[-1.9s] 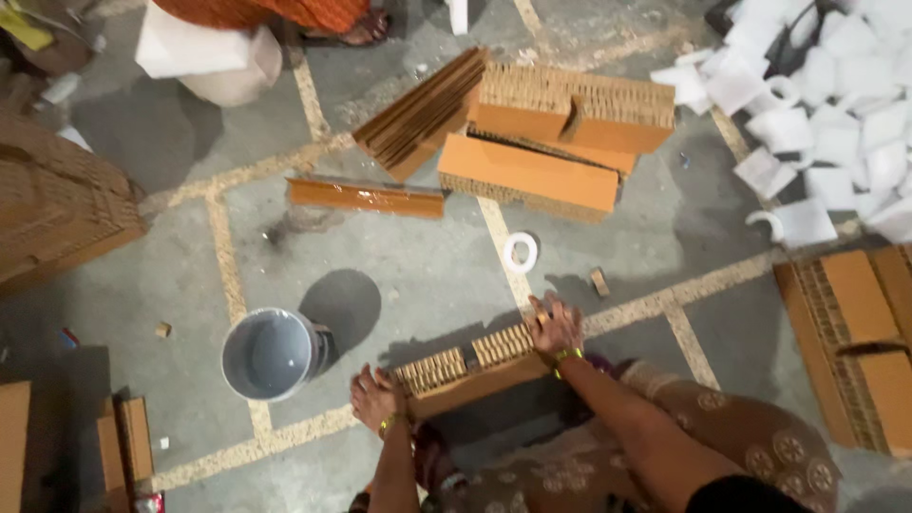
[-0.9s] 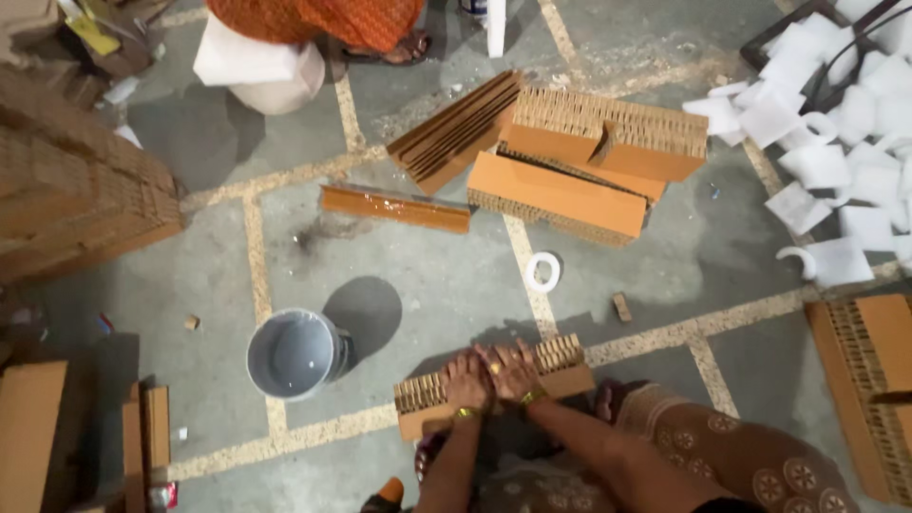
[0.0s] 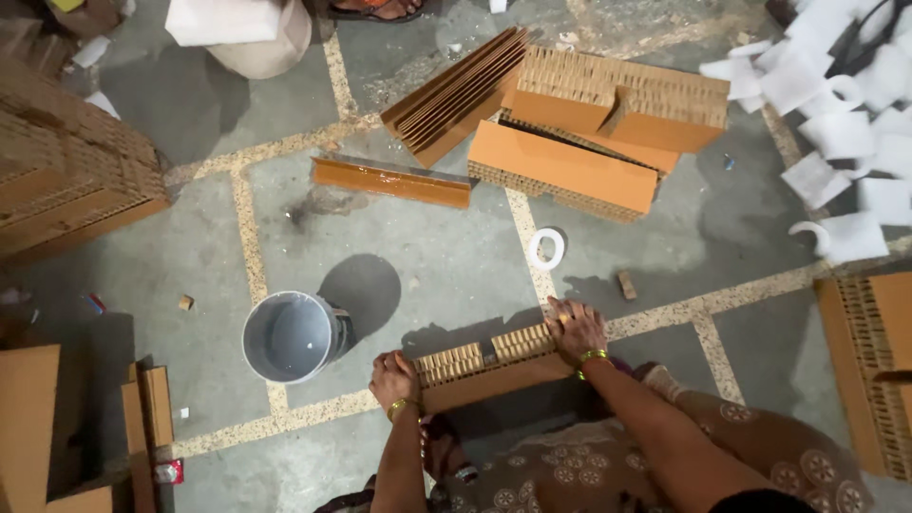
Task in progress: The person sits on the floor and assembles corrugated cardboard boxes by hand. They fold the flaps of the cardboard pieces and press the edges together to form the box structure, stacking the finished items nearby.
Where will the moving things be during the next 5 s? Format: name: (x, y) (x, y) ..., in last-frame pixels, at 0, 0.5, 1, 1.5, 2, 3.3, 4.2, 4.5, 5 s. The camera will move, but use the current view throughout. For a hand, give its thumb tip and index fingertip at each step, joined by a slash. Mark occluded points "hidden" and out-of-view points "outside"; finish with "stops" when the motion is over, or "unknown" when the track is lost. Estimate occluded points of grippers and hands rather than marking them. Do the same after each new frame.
left hand: (398, 354)/(399, 351) (491, 352)/(483, 335) (494, 352)/(484, 333) (389, 359)/(378, 356) (386, 358)/(386, 360) (451, 347)/(434, 329) (397, 363)/(376, 352) (490, 348)/(481, 327) (491, 350)/(481, 328)
right hand: (548, 319)/(552, 296) (494, 352)/(485, 329) (497, 350)/(486, 325) (554, 313)/(560, 287) (555, 315)/(557, 292) (500, 343)/(494, 313) (545, 319)/(547, 291) (490, 350)/(482, 323) (493, 351)/(484, 322)

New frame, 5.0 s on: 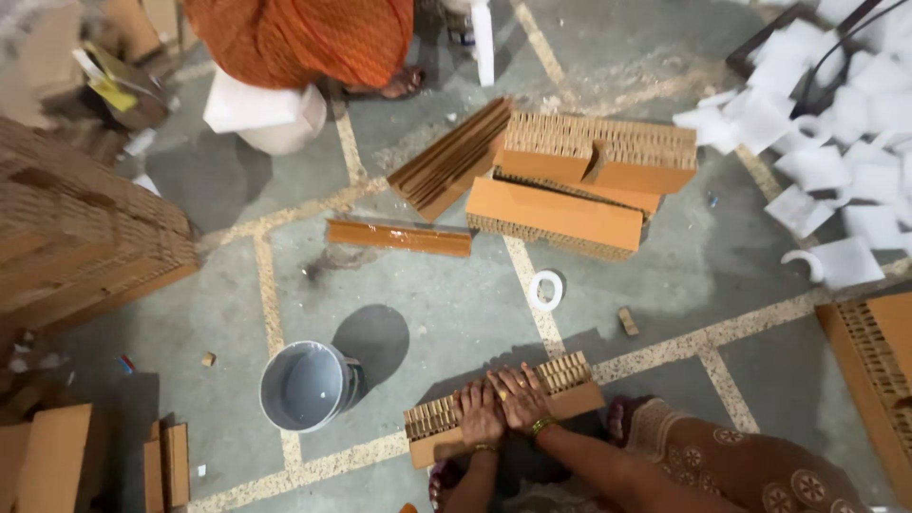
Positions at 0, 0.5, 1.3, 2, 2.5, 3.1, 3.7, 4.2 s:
left hand: (496, 394)/(486, 372) (397, 418)/(387, 414) (500, 388)/(491, 370) (497, 394)/(484, 372) (399, 399)/(391, 394) (445, 397)/(436, 378) (486, 387)/(479, 373) (410, 403)/(389, 394)
right hand: (499, 395)/(488, 366) (562, 360)/(567, 336) (515, 389)/(506, 359) (508, 388)/(497, 358) (556, 351)/(559, 325) (546, 369)/(539, 340) (496, 396)/(486, 370) (556, 353)/(561, 331)

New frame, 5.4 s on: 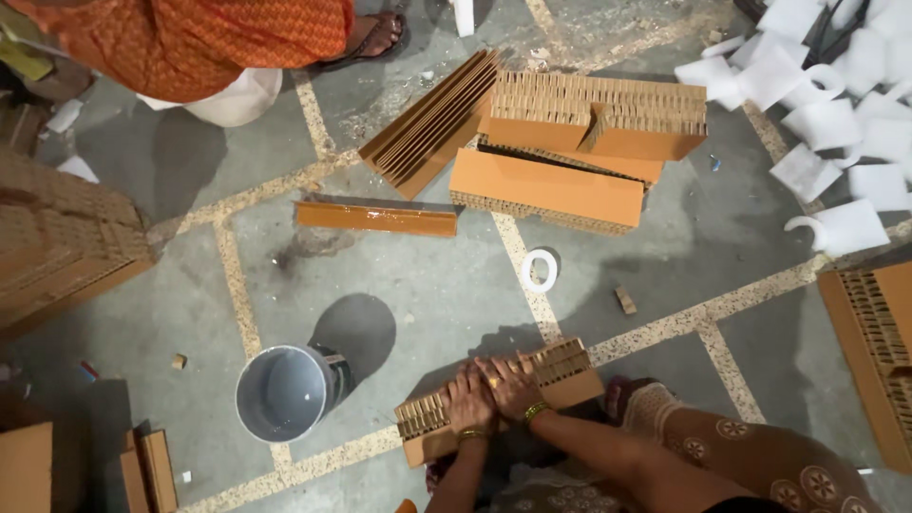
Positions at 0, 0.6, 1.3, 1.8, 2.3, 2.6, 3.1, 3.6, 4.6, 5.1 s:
left hand: (484, 384)/(472, 362) (424, 398)/(401, 382) (403, 397)/(394, 391) (489, 381)/(478, 364) (489, 381)/(477, 363) (416, 390)/(403, 378) (406, 389)/(395, 383) (480, 379)/(467, 362) (404, 398)/(391, 388) (406, 394)/(397, 385)
right hand: (489, 383)/(478, 357) (527, 362)/(525, 332) (534, 353)/(534, 328) (496, 388)/(489, 363) (494, 386)/(488, 362) (534, 357)/(536, 328) (536, 353)/(534, 328) (490, 386)/(484, 360) (537, 355)/(537, 327) (537, 354)/(534, 328)

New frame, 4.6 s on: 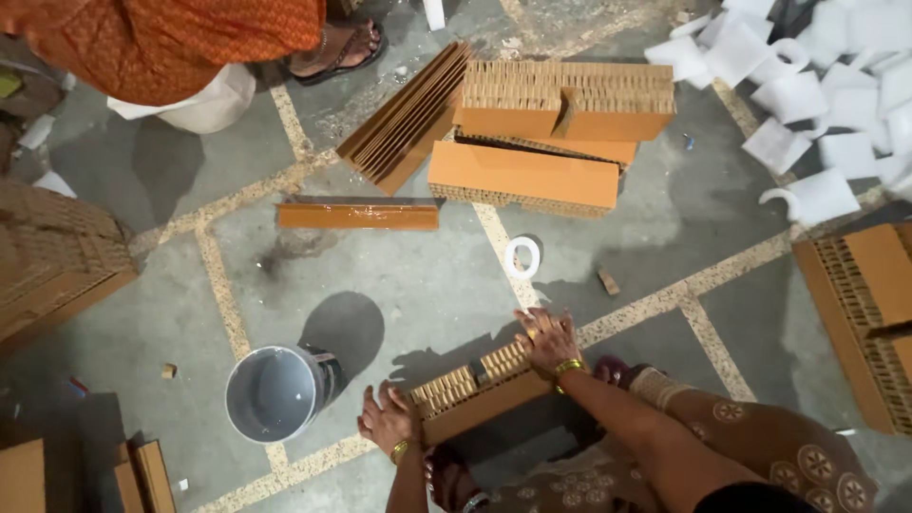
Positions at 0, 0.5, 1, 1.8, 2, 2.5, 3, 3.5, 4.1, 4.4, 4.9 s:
left hand: (391, 389)/(378, 380) (393, 385)/(384, 377) (467, 372)/(457, 353) (384, 404)/(371, 396) (385, 399)/(376, 392) (418, 384)/(401, 369) (475, 373)/(463, 358) (399, 399)/(381, 391) (382, 397)/(368, 393) (449, 376)/(432, 359) (478, 370)/(465, 356)
right hand: (519, 337)/(519, 310) (519, 336)/(516, 311) (472, 375)/(461, 351) (528, 338)/(529, 312) (523, 334)/(523, 309) (509, 345)/(501, 317) (479, 376)/(466, 353) (526, 343)/(529, 328) (537, 329)/(539, 302) (494, 363)/(489, 334) (482, 377)/(468, 353)

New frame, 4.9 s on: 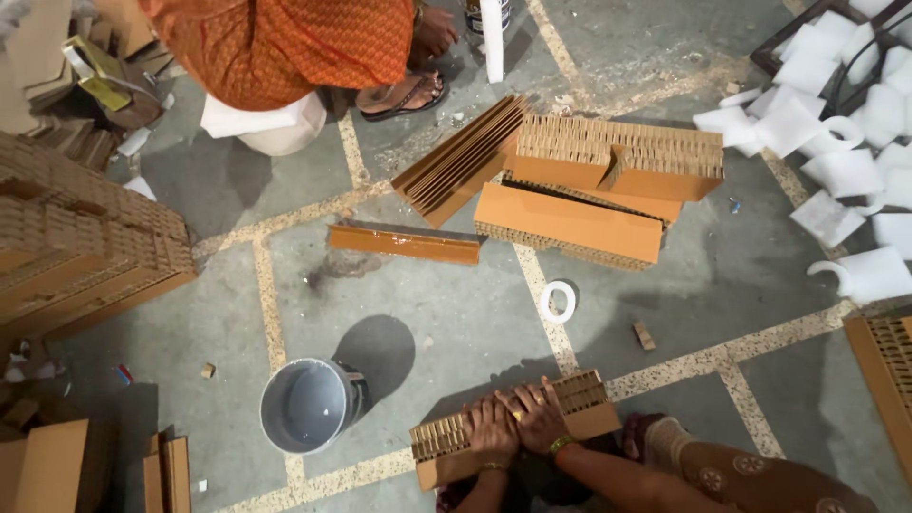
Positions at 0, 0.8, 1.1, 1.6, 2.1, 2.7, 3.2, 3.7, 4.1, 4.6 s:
notched honeycomb cardboard block with edge board: (514, 429) (508, 427) (507, 429) (514, 432) (513, 430) (511, 423) (508, 398) (518, 412) (516, 414) (512, 417)
left hand: (507, 409)/(496, 393) (405, 426)/(396, 420) (408, 428)/(396, 419) (502, 413)/(490, 396) (501, 412)/(492, 398) (393, 433)/(414, 449) (365, 459)/(398, 431) (354, 471)/(389, 451) (362, 464)/(398, 444) (369, 458)/(400, 449)
right hand: (511, 417)/(499, 391) (569, 373)/(572, 347) (571, 376)/(573, 350) (508, 418)/(499, 393) (512, 421)/(500, 391) (616, 374)/(615, 387) (647, 356)/(634, 360) (653, 351)/(633, 360) (634, 360)/(625, 369) (625, 369)/(621, 379)

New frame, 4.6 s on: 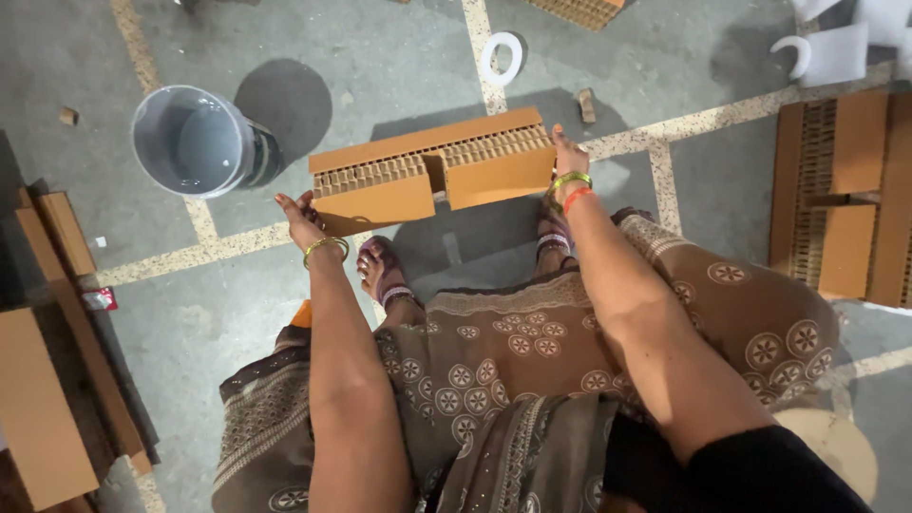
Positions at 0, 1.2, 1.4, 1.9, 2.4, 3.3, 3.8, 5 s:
notched honeycomb cardboard block with edge board: (433, 170) (430, 181) (433, 189) (432, 189) (431, 173) stops
left hand: (274, 199)/(312, 197) (294, 199)/(325, 203) (310, 203)/(330, 210) (307, 194)/(319, 196) (314, 184)/(298, 187) (359, 167)/(339, 150) (422, 161)/(412, 146) (312, 167)/(303, 159)
right hand: (558, 127)/(551, 142) (545, 132)/(540, 150) (541, 139)/(538, 147) (534, 136)/(539, 147) (516, 134)/(542, 111) (505, 124)/(515, 90) (429, 166)/(418, 143) (501, 119)/(509, 98)

